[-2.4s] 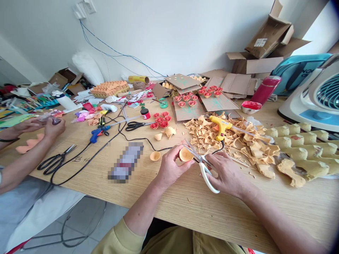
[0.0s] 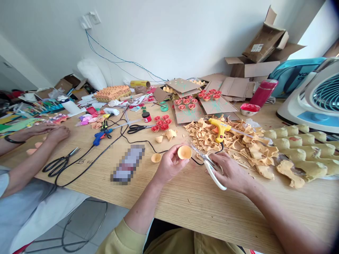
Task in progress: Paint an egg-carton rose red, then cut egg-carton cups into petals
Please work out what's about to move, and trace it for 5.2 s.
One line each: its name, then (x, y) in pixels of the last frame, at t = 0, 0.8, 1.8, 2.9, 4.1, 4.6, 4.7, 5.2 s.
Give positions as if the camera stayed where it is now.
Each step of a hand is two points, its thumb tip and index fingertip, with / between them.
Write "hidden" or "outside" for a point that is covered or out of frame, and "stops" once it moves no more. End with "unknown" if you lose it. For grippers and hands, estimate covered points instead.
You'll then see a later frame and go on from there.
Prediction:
white-handled scissors: (209, 166) (209, 168) (209, 163) (206, 162) (203, 168) stops
left hand: (190, 159)/(187, 147) (193, 165)/(194, 156) (192, 162)/(186, 147) (189, 157)/(183, 144) (187, 154)/(180, 145) (190, 159)/(183, 148) stops
right hand: (207, 168)/(212, 170) (207, 172)/(214, 174) (205, 167)/(212, 173) (202, 164)/(203, 173) (200, 170)/(206, 176) (199, 170)/(205, 174) (199, 170)/(205, 174) (200, 171)/(208, 176)

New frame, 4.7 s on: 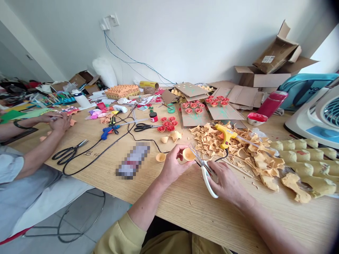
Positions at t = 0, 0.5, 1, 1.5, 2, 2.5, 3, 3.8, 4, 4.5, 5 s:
orange egg-carton cup: (189, 155) (189, 155) (188, 154) (187, 151) (186, 149) (184, 148) (184, 148) (186, 149) stops
left hand: (195, 162)/(189, 151) (196, 163)/(189, 151) (194, 162)/(190, 149) (192, 159)/(187, 146) (190, 155)/(187, 143) (191, 156)/(185, 143) (188, 153)/(187, 142) (190, 156)/(187, 143) (192, 157)/(187, 144) stops

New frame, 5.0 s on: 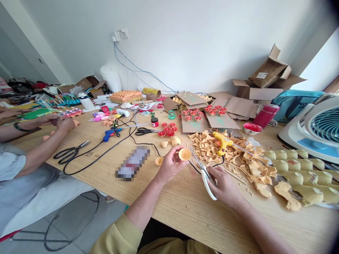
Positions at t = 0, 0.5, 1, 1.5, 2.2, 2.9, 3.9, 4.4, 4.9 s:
white-handled scissors: (204, 174) (204, 175) (204, 176) (204, 173) (170, 134) (200, 168) (198, 171) stops
orange egg-carton cup: (185, 155) (185, 155) (183, 155) (182, 151) (169, 146) (157, 142) (166, 140) (177, 145) (182, 150)
left hand: (191, 162)/(185, 150) (189, 162)/(185, 151) (188, 160)/(184, 149) (186, 157)/(181, 147) (180, 149)/(180, 148) (150, 139)/(152, 142) (160, 137)/(160, 139) (174, 144)/(173, 143) (181, 150)/(180, 150)
right hand: (203, 177)/(209, 183) (202, 176)/(209, 183) (202, 176)/(208, 182) (203, 176)/(209, 182) (173, 141)/(186, 149) (195, 170)/(200, 178) (195, 174)/(199, 181) stops

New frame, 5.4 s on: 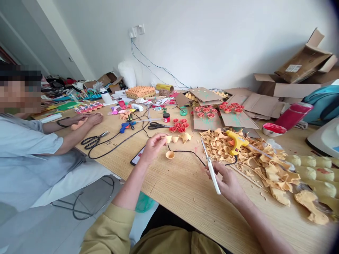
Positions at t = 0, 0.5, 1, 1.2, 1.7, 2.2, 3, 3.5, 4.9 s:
orange egg-carton cup: (166, 139) (163, 148) (163, 148) (164, 148) (164, 148) (163, 147) (163, 148) (163, 148) (191, 147)
left hand: (168, 139)/(170, 139) (164, 149)/(164, 149) (157, 154)/(164, 146) (162, 152)/(164, 143) (161, 153)/(165, 143) (164, 150)/(164, 143) (162, 151)/(165, 142) (162, 151)/(165, 142) (192, 152)/(191, 140)

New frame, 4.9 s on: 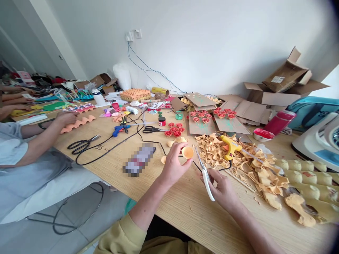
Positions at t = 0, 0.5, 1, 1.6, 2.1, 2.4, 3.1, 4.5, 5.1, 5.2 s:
white-handled scissors: (204, 173) (203, 173) (202, 174) (202, 176) (203, 175) (203, 175) (203, 174) (209, 174) (211, 172) (209, 175)
orange egg-carton cup: (188, 152) (186, 154) (189, 159) (189, 160) (187, 158) (187, 157) (190, 161) (186, 159) (183, 154) (184, 155)
left hand: (188, 157)/(188, 145) (190, 160)/(184, 145) (194, 165)/(187, 148) (195, 166)/(187, 148) (192, 165)/(184, 146) (190, 164)/(183, 145) (192, 168)/(187, 144) (188, 165)/(185, 144) (187, 158)/(186, 147) (188, 161)/(187, 148)
right hand: (202, 177)/(206, 184) (201, 176)/(203, 183) (199, 180)/(203, 183) (201, 180)/(206, 185) (201, 178)/(208, 186) (202, 178)/(209, 185) (201, 180)/(206, 182) (205, 175)/(213, 183) (209, 168)/(205, 181) (210, 168)/(205, 181)

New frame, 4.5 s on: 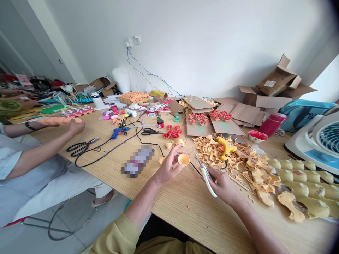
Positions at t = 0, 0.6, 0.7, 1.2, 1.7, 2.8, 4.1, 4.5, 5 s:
white-handled scissors: (205, 174) (207, 171) (205, 175) (205, 171) (202, 173) (200, 174) (199, 174) (199, 176) (198, 178)
orange egg-carton cup: (183, 159) (180, 155) (181, 155) (182, 156) (154, 146) (158, 155) (156, 153) (181, 157) (182, 160)
left hand: (185, 165)/(182, 145) (184, 159)/(184, 149) (185, 161)/(184, 150) (187, 165)/(185, 151) (158, 150)/(155, 141) (156, 159)/(159, 150) (158, 157)/(159, 147) (182, 162)/(181, 148) (186, 165)/(180, 149)
right hand: (201, 175)/(209, 182) (205, 168)/(202, 180) (206, 168)/(201, 181) (201, 172)/(199, 180) (197, 177)/(197, 182) (196, 179)/(198, 184) (195, 178)/(198, 184) (195, 179)/(198, 185) (193, 181)/(194, 185)

